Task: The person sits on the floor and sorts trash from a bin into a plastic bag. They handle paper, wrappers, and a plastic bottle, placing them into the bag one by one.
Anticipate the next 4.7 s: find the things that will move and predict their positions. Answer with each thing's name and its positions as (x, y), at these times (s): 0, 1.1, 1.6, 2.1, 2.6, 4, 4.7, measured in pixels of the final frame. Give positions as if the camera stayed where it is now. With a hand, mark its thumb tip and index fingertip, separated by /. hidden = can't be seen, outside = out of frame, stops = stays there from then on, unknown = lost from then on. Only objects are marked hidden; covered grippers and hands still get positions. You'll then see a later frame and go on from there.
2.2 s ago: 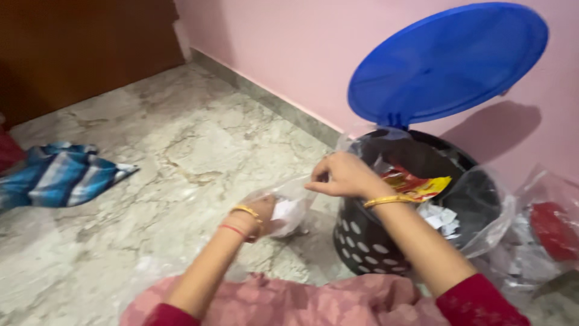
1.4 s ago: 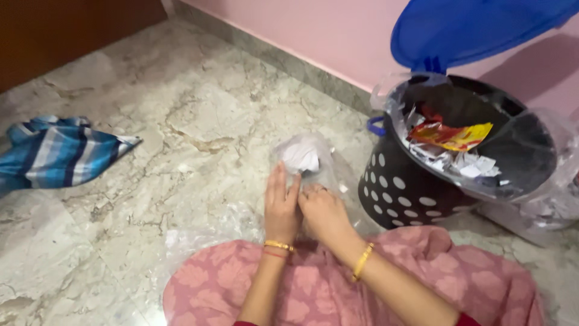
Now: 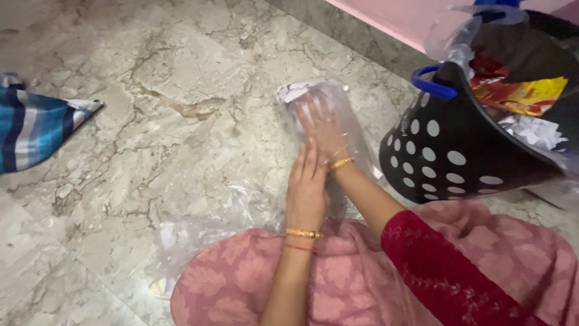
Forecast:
clear plastic bag with paper scraps: (324, 122) (307, 124) (306, 118) (305, 118) (308, 127) (328, 120) (514, 112)
left hand: (317, 185)/(326, 154) (319, 188)/(327, 161) (317, 192)/(323, 157) (316, 191)/(323, 155) (314, 190)/(317, 158) (316, 169)/(302, 144) (364, 164)/(360, 138)
right hand: (304, 135)/(297, 103) (314, 153)/(312, 137) (303, 137)/(300, 119) (307, 141)/(303, 118) (302, 141)/(308, 136) (368, 182)/(364, 157) (414, 102)/(410, 101)

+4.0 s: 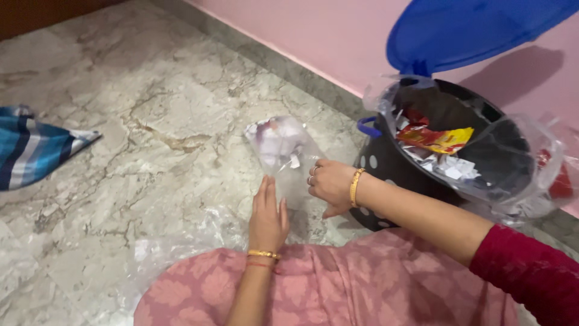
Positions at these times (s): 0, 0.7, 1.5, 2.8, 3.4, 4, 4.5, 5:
clear plastic bag with paper scraps: (288, 158) (303, 159) (320, 149) (307, 171) stops
plastic bottle with blue label: hidden hidden hidden hidden hidden (463, 147) (454, 124) (459, 117)
left hand: (283, 201)/(272, 178) (317, 195)/(313, 174) (366, 160)/(360, 153) (434, 165)/(431, 151) (461, 165)/(450, 119) (470, 175)/(449, 128) (480, 131)/(432, 101) (469, 119)/(423, 99)
right hand: (329, 214)/(326, 192) (356, 148)/(353, 147) (371, 135)/(369, 128) (438, 193)/(437, 179) (454, 133)/(449, 134) (503, 107)/(497, 111) (500, 113)/(474, 115) (451, 149)/(449, 121)

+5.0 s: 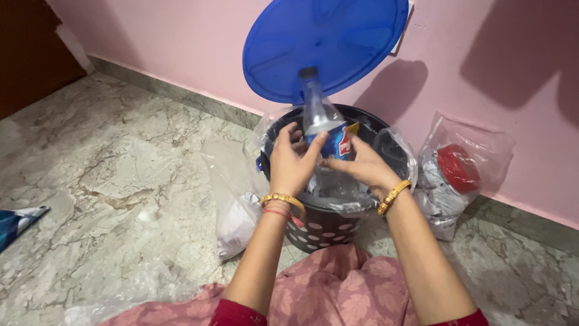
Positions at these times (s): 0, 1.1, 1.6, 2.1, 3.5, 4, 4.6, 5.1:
plastic bottle with blue label: (326, 134) (355, 119) (410, 115) (502, 125) (509, 238) (513, 232) (514, 218) (501, 212)
left hand: (324, 136)/(296, 124) (352, 140)/(331, 110) (407, 139)/(388, 97) (493, 155)/(486, 99) (487, 253)/(495, 220) (491, 253)/(493, 216) (495, 249)/(493, 206) (491, 247)/(487, 209)
right hand: (326, 162)/(328, 138) (353, 148)/(361, 124) (400, 143)/(412, 115) (477, 155)/(499, 116) (490, 253)/(509, 234) (491, 253)/(526, 231) (494, 242)/(517, 229) (489, 229)/(508, 222)

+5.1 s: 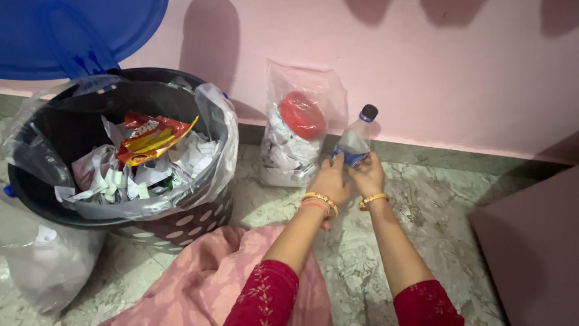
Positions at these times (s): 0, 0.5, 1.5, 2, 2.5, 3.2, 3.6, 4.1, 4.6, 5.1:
clear plastic bag with paper scraps: (45, 254) (45, 254) (45, 254) (45, 254) (45, 254) (66, 261) (22, 253) (15, 250) (41, 258) (43, 257)
plastic bottle with blue label: (351, 149) (356, 148) (336, 174) stops
red and yellow snack wrapper: (155, 139) (155, 139) (155, 139) (155, 139) (155, 139) (155, 139) (202, 142) (173, 122) outside outside
left hand: (347, 187)/(338, 152) (348, 184)/(335, 153) (267, 200)/(258, 153) (87, 191)/(78, 163) outside (89, 139)/(80, 123) (193, 171)/(187, 147) (179, 137)/(171, 129) outside outside
right hand: (347, 167)/(359, 156) (345, 171)/(374, 154) (265, 155)/(278, 117) (88, 198)/(69, 152) (4, 231)/outside (51, 214)/(22, 196) (26, 221)/(33, 210) (37, 220)/(45, 211) (16, 211)/(26, 202) (19, 206)/(25, 198)

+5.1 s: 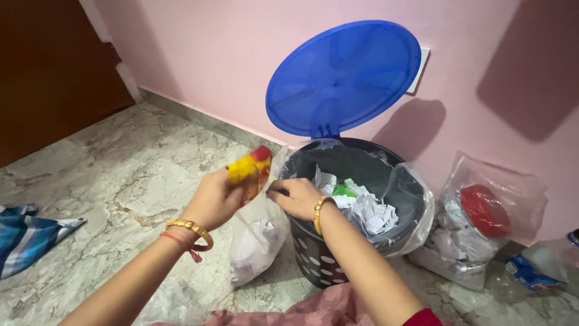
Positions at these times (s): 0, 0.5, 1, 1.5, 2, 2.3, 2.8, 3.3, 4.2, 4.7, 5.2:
clear plastic bag with paper scraps: (256, 231) (254, 233) (255, 230) (251, 236) (245, 238) (237, 227) (240, 234) (248, 231) (264, 241) (261, 237) (249, 239)
red and yellow snack wrapper: (251, 170) (256, 200) (269, 226) (261, 245) (257, 241) (239, 234) (244, 245) hidden hidden hidden (254, 248)
blue bin lid: (342, 81) (342, 81) (342, 81) (342, 81) (342, 81) (342, 81) (342, 81) (342, 81) (342, 81) (342, 81) (379, 125)
left hand: (244, 187)/(248, 184) (255, 215)/(255, 209) (264, 232)/(258, 228) (270, 245)/(254, 245) (245, 243)/(246, 240) (234, 191)/(228, 198) (250, 239)/(267, 237) (259, 255)/(268, 248) (273, 271)/(283, 263) (269, 263)/(278, 253) (256, 235)/(273, 220)
right hand: (269, 194)/(268, 191) (270, 193)/(269, 190) (270, 194)/(269, 192) (270, 196)/(268, 193) (265, 191)/(268, 193) (260, 191)/(269, 195) (270, 200)/(269, 198) (270, 201)/(269, 201) (281, 191)/(282, 189) stops

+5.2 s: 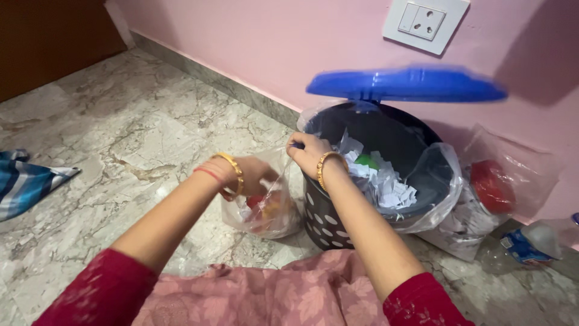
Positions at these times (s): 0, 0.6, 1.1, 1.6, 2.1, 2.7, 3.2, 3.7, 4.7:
clear plastic bag with paper scraps: (262, 199) (258, 188) stops
black polka-dot trash bin: (371, 179) (371, 179) (367, 181) (363, 177) (364, 171) (361, 171) (362, 178) (367, 180) (369, 171)
blue bin lid: (405, 85) (393, 27) (393, 27) (393, 27) (393, 27) (386, 25) (385, 28) (392, 26) (409, 31)
left hand: (261, 196)/(279, 182) (316, 120)/(316, 111) (305, 144)/(302, 111) (307, 151)/(309, 98) (318, 140)/(333, 88) (317, 129)/(321, 103) (315, 147)/(319, 117) (316, 147)/(321, 119) (325, 144)/(328, 112)
right hand: (290, 150)/(290, 146) (290, 152)/(315, 106) (288, 158)/(308, 112) (307, 155)/(314, 97) (342, 141)/(352, 95) (347, 134)/(352, 105) (353, 133)/(354, 113) (349, 143)/(357, 111) (353, 141)/(365, 113)

